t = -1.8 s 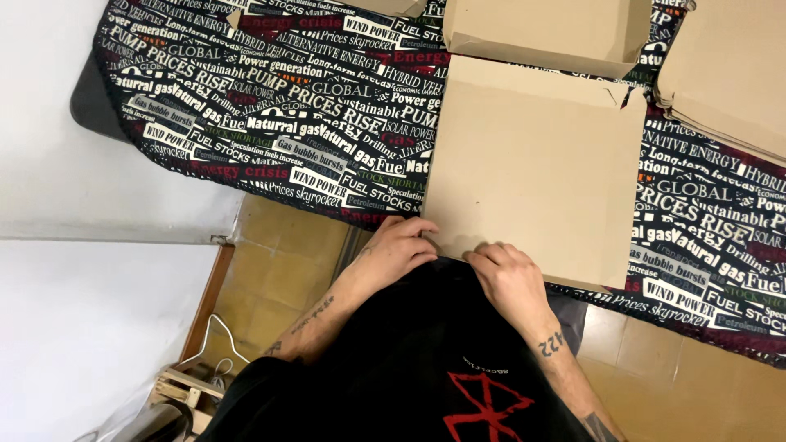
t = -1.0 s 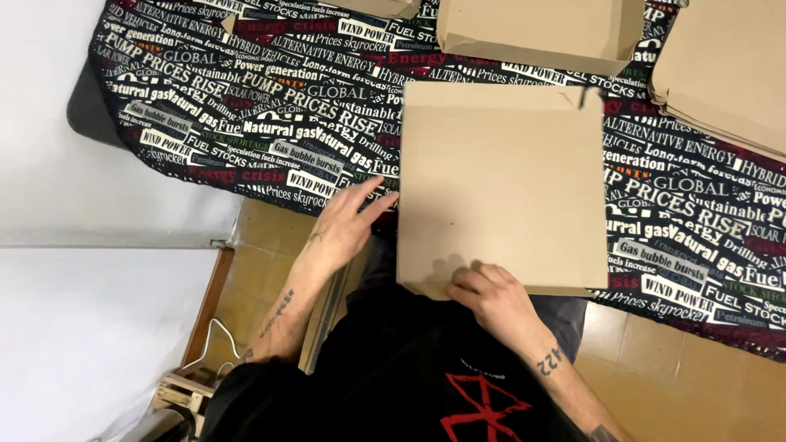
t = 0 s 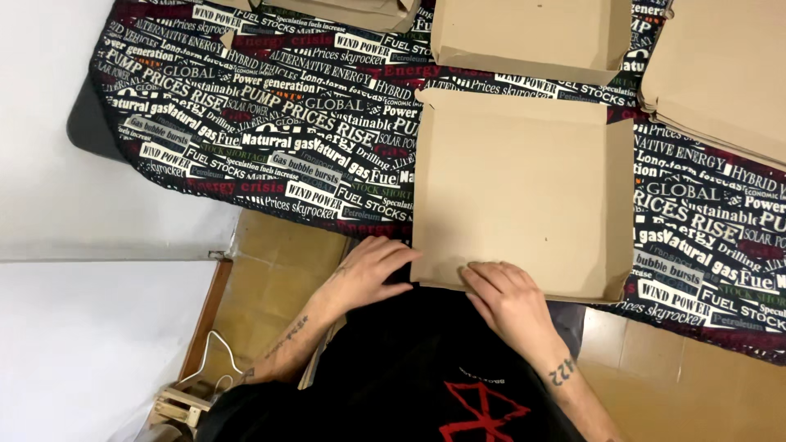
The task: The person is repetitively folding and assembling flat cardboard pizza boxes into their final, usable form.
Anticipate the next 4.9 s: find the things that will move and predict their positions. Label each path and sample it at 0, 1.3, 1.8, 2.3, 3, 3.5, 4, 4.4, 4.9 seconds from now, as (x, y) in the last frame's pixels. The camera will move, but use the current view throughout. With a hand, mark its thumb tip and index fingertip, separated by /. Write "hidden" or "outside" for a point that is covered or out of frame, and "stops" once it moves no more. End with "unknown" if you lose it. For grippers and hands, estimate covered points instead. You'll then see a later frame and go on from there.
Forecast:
brown cardboard pizza box base: (522, 194) (468, 167) (489, 158) (495, 154) (503, 154) (498, 170) (501, 178) stops
brown cardboard pizza box lid: (532, 27) (532, 27) (532, 27) (532, 27) (532, 27) (532, 27) (532, 27) outside outside
left hand: (410, 287)/(418, 256) (483, 272)/(474, 258) (371, 244)/(374, 242) (407, 230)/(407, 229) (415, 236)/(416, 218) (407, 221)/(409, 190) (398, 92)/(396, 86) (445, 25)/(433, 28) outside/(427, 1)
right hand: (468, 295)/(463, 272) (511, 272)/(497, 256) (491, 260)/(481, 247) (472, 242)/(461, 234) (476, 246)/(459, 240) (463, 265)/(452, 259) (652, 87)/(655, 74) (615, 44)/(618, 54) (656, 12)/(646, 23)

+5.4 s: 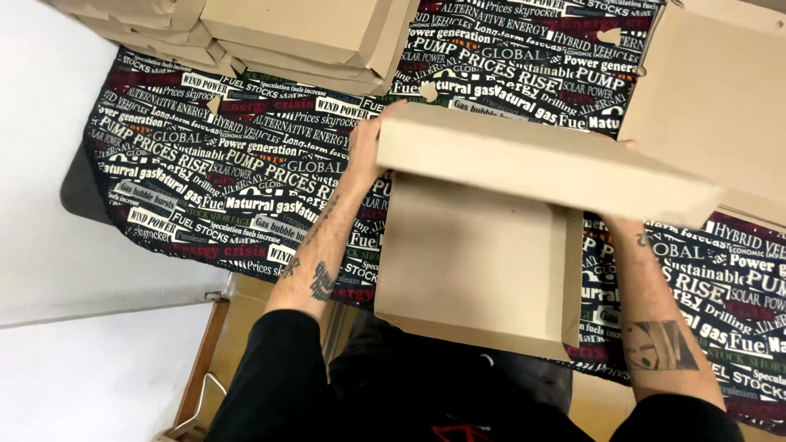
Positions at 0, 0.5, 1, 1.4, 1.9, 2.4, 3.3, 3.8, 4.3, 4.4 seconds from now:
brown cardboard pizza box lid: (534, 160) (494, 226) (485, 236) (481, 232) (483, 245) (481, 260) (487, 253) (486, 246) stops
left hand: (404, 127)/(401, 121) (391, 168)/(408, 136) (369, 173)/(381, 141) (391, 275)/(364, 288) (378, 303)/(380, 304) (378, 328)/(372, 326) (383, 326)/(377, 311) (385, 318)/(364, 290) (429, 157)/(409, 149) (433, 151)/(411, 148)
right hand: (599, 147)/(597, 154) (581, 203)/(583, 159) (605, 215)/(593, 179) (576, 284)/(567, 305) (571, 329)/(558, 325) (574, 353)/(563, 345) (577, 357)/(576, 345) (566, 348)/(592, 324) (583, 178)/(587, 184) (575, 178)/(588, 184)

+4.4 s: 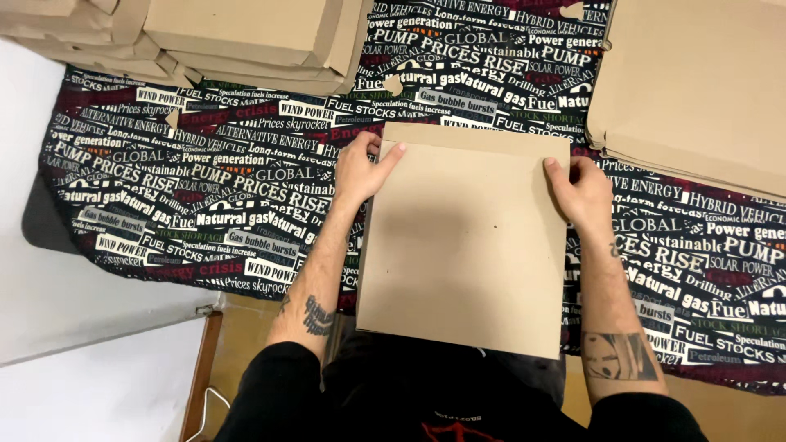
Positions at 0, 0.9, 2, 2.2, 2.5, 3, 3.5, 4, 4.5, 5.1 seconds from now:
brown cardboard pizza box lid: (467, 238) (470, 241) (458, 254) (457, 261) (455, 252) (366, 129) (264, 17) outside outside outside
cardboard pizza box blank with round hole: (698, 80) (698, 80) (698, 80) (698, 80) (698, 80) (698, 80) (698, 80) (698, 80) (698, 80) (748, 85)
left hand: (403, 148)/(381, 146) (389, 136)/(394, 136) (367, 137)/(375, 149) (358, 144)/(370, 157) (343, 208)/(326, 179) (254, 236)/(226, 209) (334, 131)/(306, 92) (326, 47)/(292, 11) (461, 64)/(450, 30) (629, 162)/(626, 141)
right hand: (549, 162)/(562, 167) (570, 150)/(576, 131) (534, 181)/(537, 151) (528, 184)/(526, 156) (539, 173)/(541, 149) (494, 69)/(501, 53) outside (427, 140)/(425, 104) (652, 279)/(658, 259) (671, 287)/(670, 269)

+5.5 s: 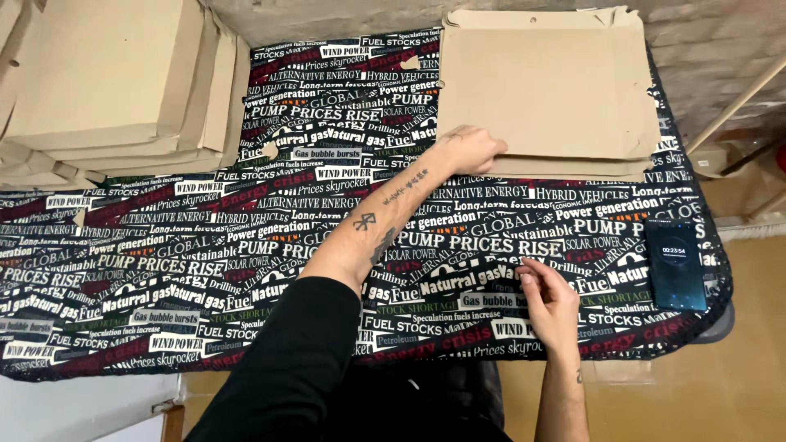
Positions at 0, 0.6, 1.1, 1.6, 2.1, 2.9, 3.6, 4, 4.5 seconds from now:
cardboard pizza box blank with round hole: (544, 88) (526, 114) (368, 228) (329, 233) (340, 227) (294, 250) (307, 244) (314, 243) (272, 282)
left hand: (491, 164)/(501, 158) (432, 133)/(437, 135) (302, 292)/(308, 274) (285, 331)/(287, 332) (306, 326)/(304, 315) (273, 344)/(272, 341) (273, 351)/(270, 348) (285, 348)/(279, 347) (240, 360)/(236, 331)
right hand: (527, 276)/(523, 260) (530, 271)/(557, 249) (361, 316)/(356, 307) (327, 322)/(324, 319) (337, 324)/(328, 321) (386, 296)/(364, 282) (322, 335)/(315, 333) (327, 338)/(316, 336) (361, 350)/(356, 359)

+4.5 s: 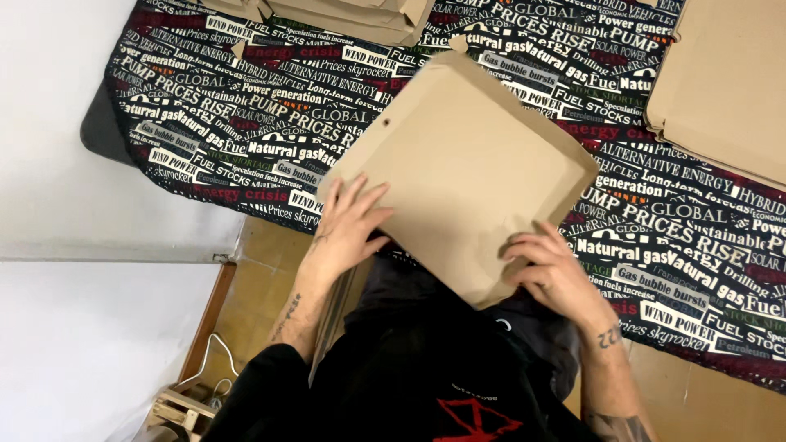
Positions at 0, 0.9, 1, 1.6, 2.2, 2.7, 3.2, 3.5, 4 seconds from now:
cardboard pizza box blank with round hole: (461, 178) (504, 156) (505, 156) (500, 165) (523, 162) (536, 166) (544, 168) stops
left hand: (387, 241)/(392, 214) (403, 240)/(399, 236) (409, 239)/(404, 236) (388, 229)/(406, 203) (426, 236)/(421, 232) (430, 241)/(434, 241) (444, 246)/(441, 240) (433, 242)/(436, 241) (435, 246)/(433, 244)
right hand: (512, 276)/(506, 282) (480, 239)/(477, 233) (481, 240)/(477, 235) (489, 268)/(475, 268) (473, 263)/(476, 231) (469, 251)/(463, 246) (470, 256)/(464, 251) stops

